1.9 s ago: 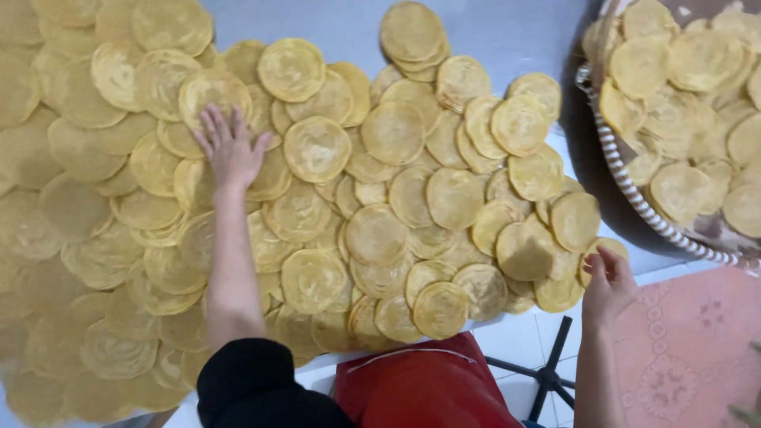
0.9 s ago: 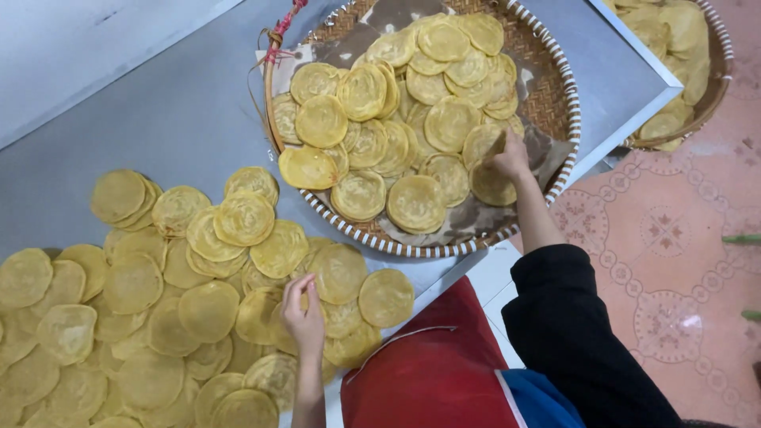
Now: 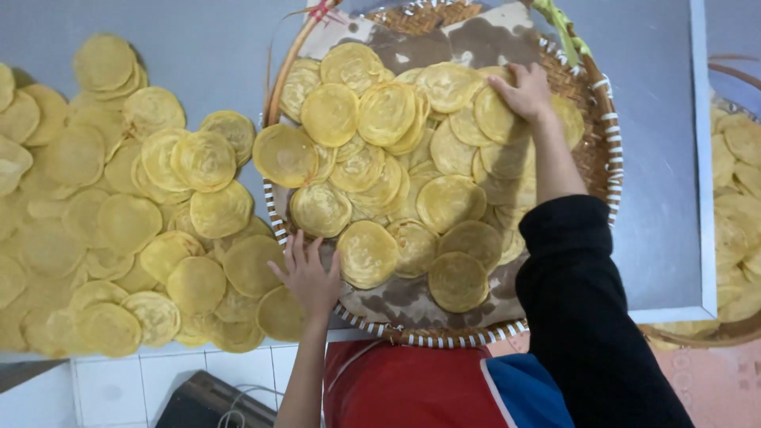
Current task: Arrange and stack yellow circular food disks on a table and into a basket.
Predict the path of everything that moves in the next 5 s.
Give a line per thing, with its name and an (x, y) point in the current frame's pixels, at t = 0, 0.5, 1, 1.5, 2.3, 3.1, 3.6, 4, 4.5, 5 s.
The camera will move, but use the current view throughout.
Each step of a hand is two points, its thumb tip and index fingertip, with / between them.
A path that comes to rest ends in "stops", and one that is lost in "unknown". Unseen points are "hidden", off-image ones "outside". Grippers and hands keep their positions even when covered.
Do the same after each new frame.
large bunch of yellow disks: (502, 113) (529, 110) (535, 120) (504, 141) (446, 234) (463, 229) (143, 154) outside hidden hidden
small stack of yellow disks: hidden hidden hidden hidden hidden hidden hidden (257, 226) (269, 269) (286, 260)
left hand: (336, 253)/(318, 240) (343, 255)/(332, 244) (343, 255)/(334, 246) (341, 252)/(333, 242) (426, 241)/(399, 215) (458, 236)/(423, 194) (124, 186)/(26, 130) (88, 218)/(52, 204) (287, 254)/(266, 215) (282, 276)/(281, 242)
right hand: (489, 80)/(513, 63) (527, 100)/(525, 91) (544, 120)/(523, 88) (539, 159)/(526, 137) (464, 213)/(497, 167) (489, 239)/(488, 208) (183, 151)/(160, 111) (231, 144)/(216, 110) (413, 269)/(425, 240) (434, 247)/(453, 211)

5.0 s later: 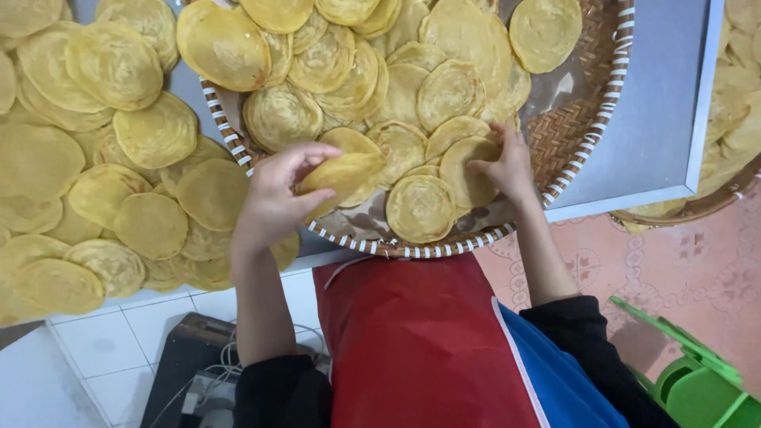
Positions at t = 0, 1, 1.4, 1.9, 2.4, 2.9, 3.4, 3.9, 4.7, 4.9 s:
yellow food disk: (546, 30) (546, 30) (546, 30) (546, 30) (546, 30) (546, 30) (546, 30) (515, 74) (496, 82) (492, 82)
small stack of yellow disks: (341, 176) (371, 154) (375, 165) outside outside stops
handful of yellow disks: (472, 166) (498, 173) (489, 168) (193, 51) outside hidden hidden hidden hidden hidden
small stack of yellow disks: (420, 209) (420, 209) (420, 209) (420, 209) (420, 209) (381, 209) (429, 137) (438, 140) stops
handful of yellow disks: hidden hidden hidden hidden hidden (372, 159) (372, 159) (379, 174) (388, 195) (376, 171)
left hand: (332, 195)/(334, 153) (368, 163)/(348, 153) (379, 174)/(350, 165) outside (48, 235)/(34, 233) (280, 201)/(274, 180) (334, 168)/(319, 147) (357, 174)/(340, 172) (370, 199)/(367, 176) (366, 180)/(363, 158)
right hand: (469, 164)/(493, 124) (504, 159)/(522, 129) (488, 165)/(492, 133) (210, 57)/outside (182, 26)/outside (371, 200)/(394, 168) (457, 127)/(481, 94) (527, 48)/(534, 36) (490, 81)/(512, 40) (514, 68)/(517, 60)

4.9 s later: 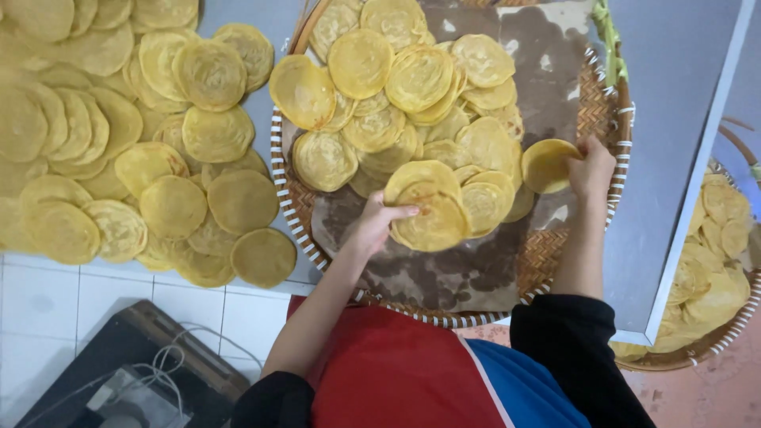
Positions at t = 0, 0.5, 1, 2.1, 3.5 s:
yellow food disk: (551, 165) (550, 186) (581, 209) (409, 133) hidden
handful of yellow disks: (426, 208) (417, 193) (432, 185) (255, 199) (63, 56)
few yellow disks: hidden hidden hidden (477, 158) (398, 195)
left hand: (420, 212)/(421, 193) (423, 193)/(396, 164) (440, 200)/(428, 174) (232, 208)/(215, 176) (66, 104)/outside
right hand: (569, 160)/(573, 154) (500, 178)/(549, 148) (524, 190)/(534, 156) (509, 105)/(511, 91) (399, 198)/(431, 187)

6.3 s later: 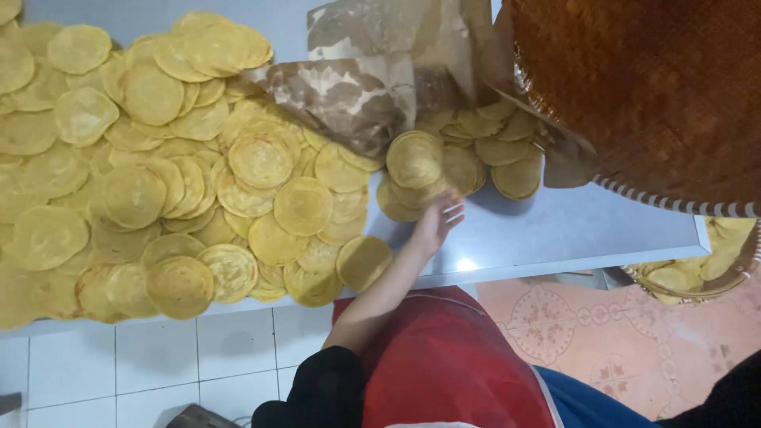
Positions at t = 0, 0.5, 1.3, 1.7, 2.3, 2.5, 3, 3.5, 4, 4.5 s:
round woven basket with handle: hidden hidden (618, 217) (637, 206) (625, 211) (623, 220) (620, 211) stops
oil-spotted pale paper sheet: (535, 119) (533, 134) (624, 232) (609, 224) (604, 224) (605, 232) (691, 258) stops
greasy brown paper sheet: (386, 42) (386, 42) (386, 42) (386, 42) (386, 42) (386, 42) (446, 81) (575, 183) (571, 203) (483, 229)
folded greasy brown paper: (333, 101) (333, 101) (333, 101) (333, 101) (333, 101) (333, 101) (333, 101) (266, 88) (210, 111) (452, 156)
left hand: (449, 199)/(454, 191) (502, 168)/(489, 164) (609, 331)/(600, 318) (565, 327)/(591, 304) (440, 212)/(439, 202) (425, 167)/(415, 131) (463, 132)/(482, 115) (351, 111)/(292, 85) (204, 130)/(234, 106) (476, 274)/(479, 215)

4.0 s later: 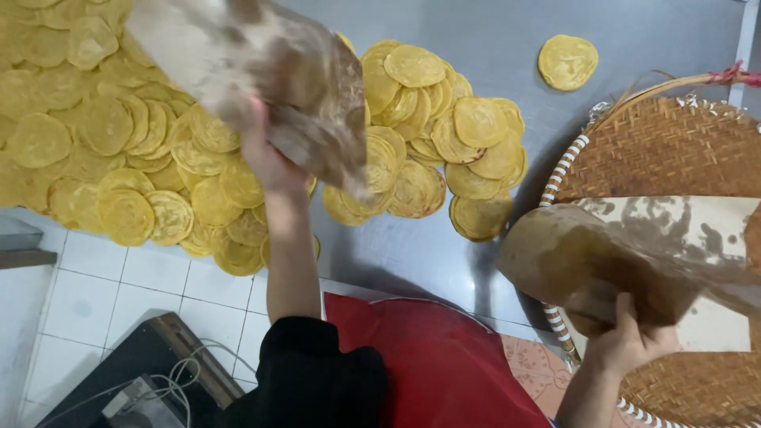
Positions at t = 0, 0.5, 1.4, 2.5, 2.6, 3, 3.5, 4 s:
greasy brown paper sheet: (612, 267) (509, 262) hidden hidden hidden hidden hidden hidden
folded greasy brown paper: (262, 83) (462, 184) hidden hidden hidden hidden hidden hidden
crumpled brown paper wad: hidden hidden (536, 327) outside (615, 412) (643, 390) (678, 390) outside
left hand: (253, 100)/(288, 81) (479, 309)/(501, 251) (521, 340)/(540, 268) outside outside/(634, 422) (626, 349)/(619, 361) (692, 388)/(673, 388) (614, 352)/(606, 320)
right hand: (621, 296)/(639, 281) (508, 293)/(517, 277) (537, 337)/(560, 330) outside/(604, 409) outside/(638, 413) (644, 395)/(637, 380) (688, 366)/(672, 367) outside

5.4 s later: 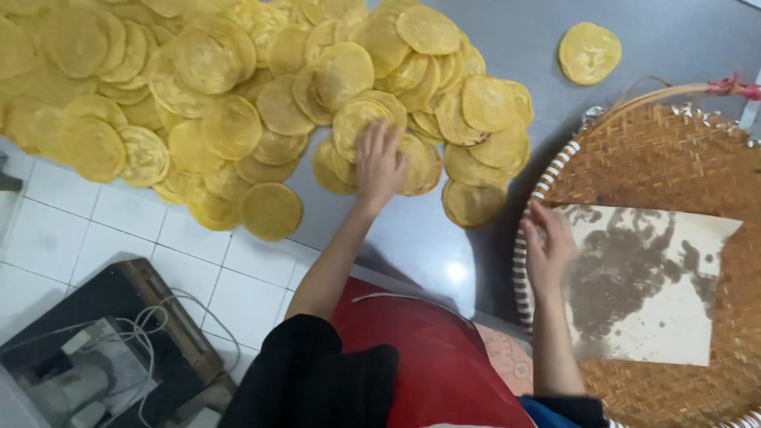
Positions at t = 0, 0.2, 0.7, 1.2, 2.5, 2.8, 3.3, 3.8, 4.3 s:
swirled stack of yellow disks: (363, 128) (375, 131) (336, 164) (301, 170) hidden hidden hidden hidden hidden
few yellow disks: (489, 103) (499, 100) (458, 82) outside hidden hidden hidden hidden hidden
small stack of yellow disks: hidden hidden hidden hidden (24, 61) outside outside outside outside
left hand: (408, 155)/(398, 124) (385, 137)/(339, 106) (336, 171)/(325, 157) (298, 166)/(286, 141) outside outside outside outside outside
right hand: (525, 219)/(533, 203) (509, 107)/(545, 85) (479, 98)/(491, 95) (387, 24)/outside outside outside outside unknown

